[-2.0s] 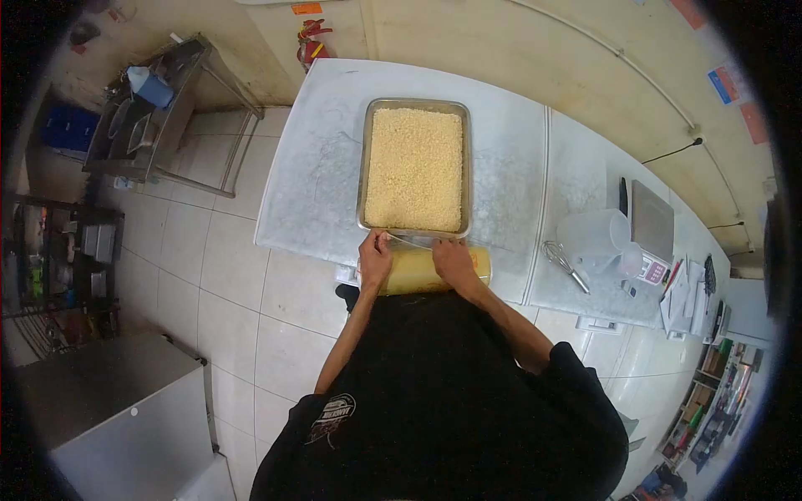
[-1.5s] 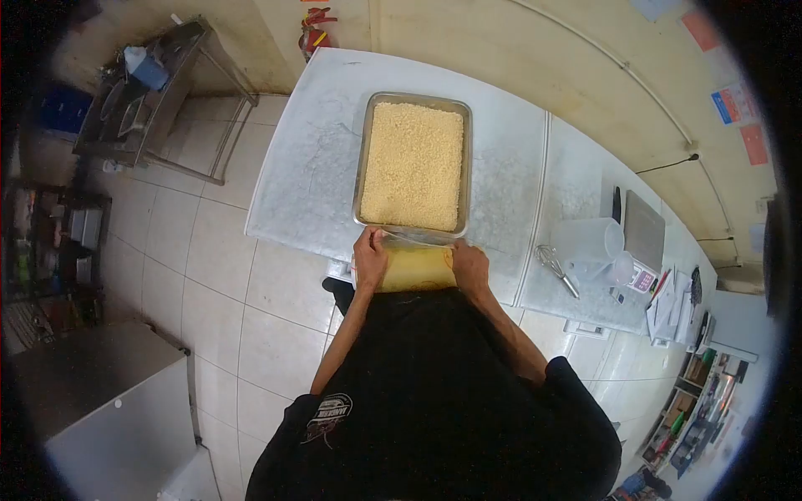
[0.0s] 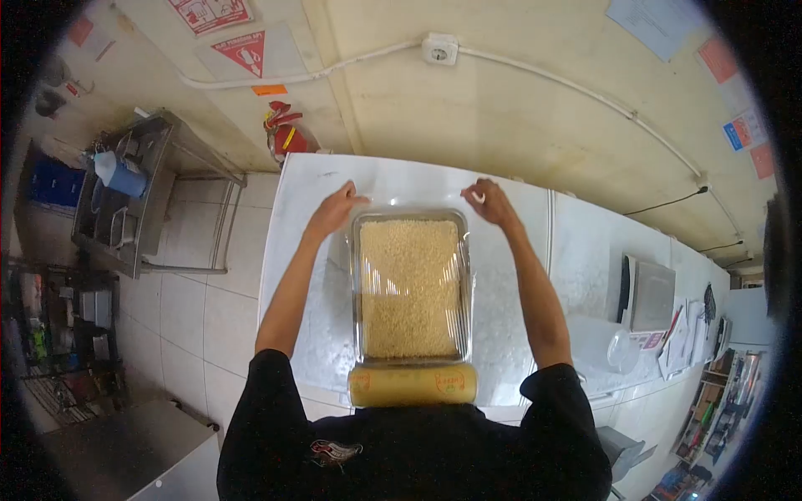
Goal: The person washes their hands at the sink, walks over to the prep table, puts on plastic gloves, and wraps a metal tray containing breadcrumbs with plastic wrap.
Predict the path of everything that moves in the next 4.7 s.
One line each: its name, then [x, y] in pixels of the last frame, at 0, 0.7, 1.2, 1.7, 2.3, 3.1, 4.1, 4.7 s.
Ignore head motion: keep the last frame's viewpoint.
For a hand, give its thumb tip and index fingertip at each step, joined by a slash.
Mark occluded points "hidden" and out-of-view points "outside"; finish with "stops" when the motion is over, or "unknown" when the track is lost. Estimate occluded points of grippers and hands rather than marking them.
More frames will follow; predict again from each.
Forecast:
metal tray of breadcrumbs: [410, 287] [410, 287] [410, 286] [407, 340] [404, 355] [396, 389] [383, 407] [386, 391]
yellow roll of plastic wrap: [412, 386] [412, 386] [412, 386] hidden hidden hidden [364, 313] [349, 301]
left hand: [352, 207]/[367, 202] [345, 220]/[356, 209] [351, 208]/[362, 212] [348, 267]/[364, 275] [324, 309]/[344, 307] [305, 348]/[326, 340] [303, 362]/[320, 358] [317, 343]/[333, 344]
right hand: [464, 194]/[466, 193] [481, 205]/[485, 203] [456, 202]/[450, 205] [466, 266]/[452, 270] [464, 383]/[457, 381] [461, 368]/[444, 361] [425, 325]/[418, 325] [399, 292]/[400, 281]

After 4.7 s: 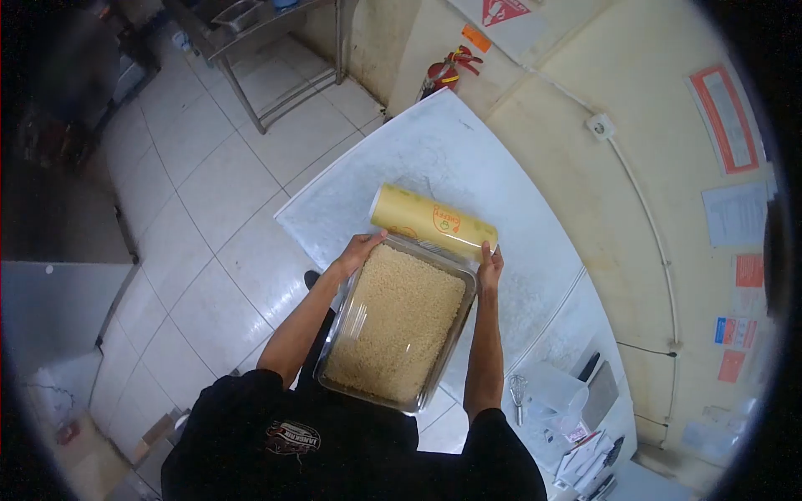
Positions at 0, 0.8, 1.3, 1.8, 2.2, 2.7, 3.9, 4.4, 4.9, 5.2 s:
metal tray of breadcrumbs: [397, 322] [393, 315] [392, 315] [405, 306] [403, 300] [399, 295] [430, 249] stops
yellow roll of plastic wrap: [434, 222] [438, 219] [440, 226] [533, 277] [557, 358] [562, 375] [425, 369] [424, 367] [430, 363] [432, 360]
left hand: [385, 233]/[389, 247] [366, 238]/[375, 230] [363, 235]/[366, 234] [384, 229]/[384, 230] [447, 248]/[450, 227] [353, 326]/[333, 311] [401, 368]/[410, 343] [398, 357]/[399, 351] [411, 350]/[408, 350] [409, 346]/[408, 347]
right hand: [488, 243]/[485, 238] [370, 231]/[377, 223] [377, 233]/[388, 224] [571, 273]/[578, 297] [565, 347]/[571, 368] [584, 370]/[588, 381] [472, 380]/[490, 369] [434, 374]/[437, 362] [439, 371]/[448, 366] [449, 372]/[463, 366]

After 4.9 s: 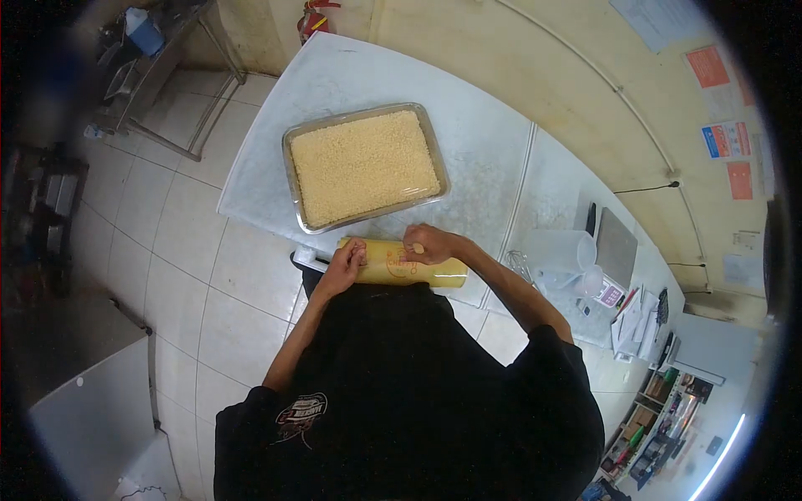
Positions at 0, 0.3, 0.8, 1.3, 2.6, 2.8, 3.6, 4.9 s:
metal tray of breadcrumbs: [365, 165] [365, 165] [365, 165] [365, 165] [365, 165] [365, 165] [373, 178] [369, 239]
yellow roll of plastic wrap: [403, 263] [405, 260] [401, 257] [379, 231] [379, 231] [379, 231] [379, 231] hidden
left hand: [364, 249]/[363, 252] [361, 247]/[362, 250] [362, 257]/[361, 261] [352, 293]/[338, 287] [291, 92]/[303, 83] [293, 94]/[310, 85] [308, 121]/[311, 125] [277, 188]/[292, 203]
right hand: [407, 262]/[415, 254] [420, 260]/[434, 250] [439, 266]/[453, 255] [470, 272]/[477, 253] [394, 57]/[407, 59] [393, 65]/[401, 70] [430, 99]/[419, 113] [446, 219]/[438, 222]

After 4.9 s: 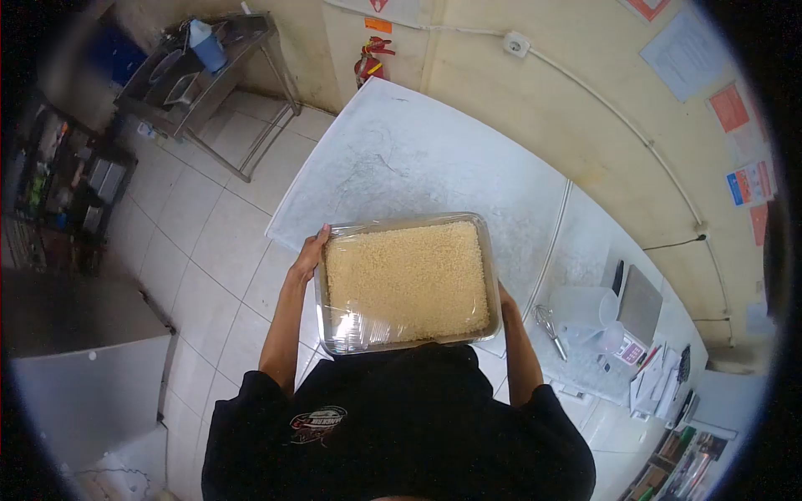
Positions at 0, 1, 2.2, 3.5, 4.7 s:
metal tray of breadcrumbs: [406, 282] [399, 300] [393, 286] [400, 277] [402, 273]
yellow roll of plastic wrap: hidden [397, 225] [370, 202] [381, 189] [552, 274]
left hand: [328, 224]/[340, 239] [327, 244]/[335, 257] [330, 235]/[332, 239] [358, 227]/[359, 224] [353, 236]/[346, 223]
right hand: [479, 270]/[471, 272] [449, 215]/[447, 219] [376, 187]/[388, 165] [373, 213]/[381, 197] [539, 270]/[560, 268]

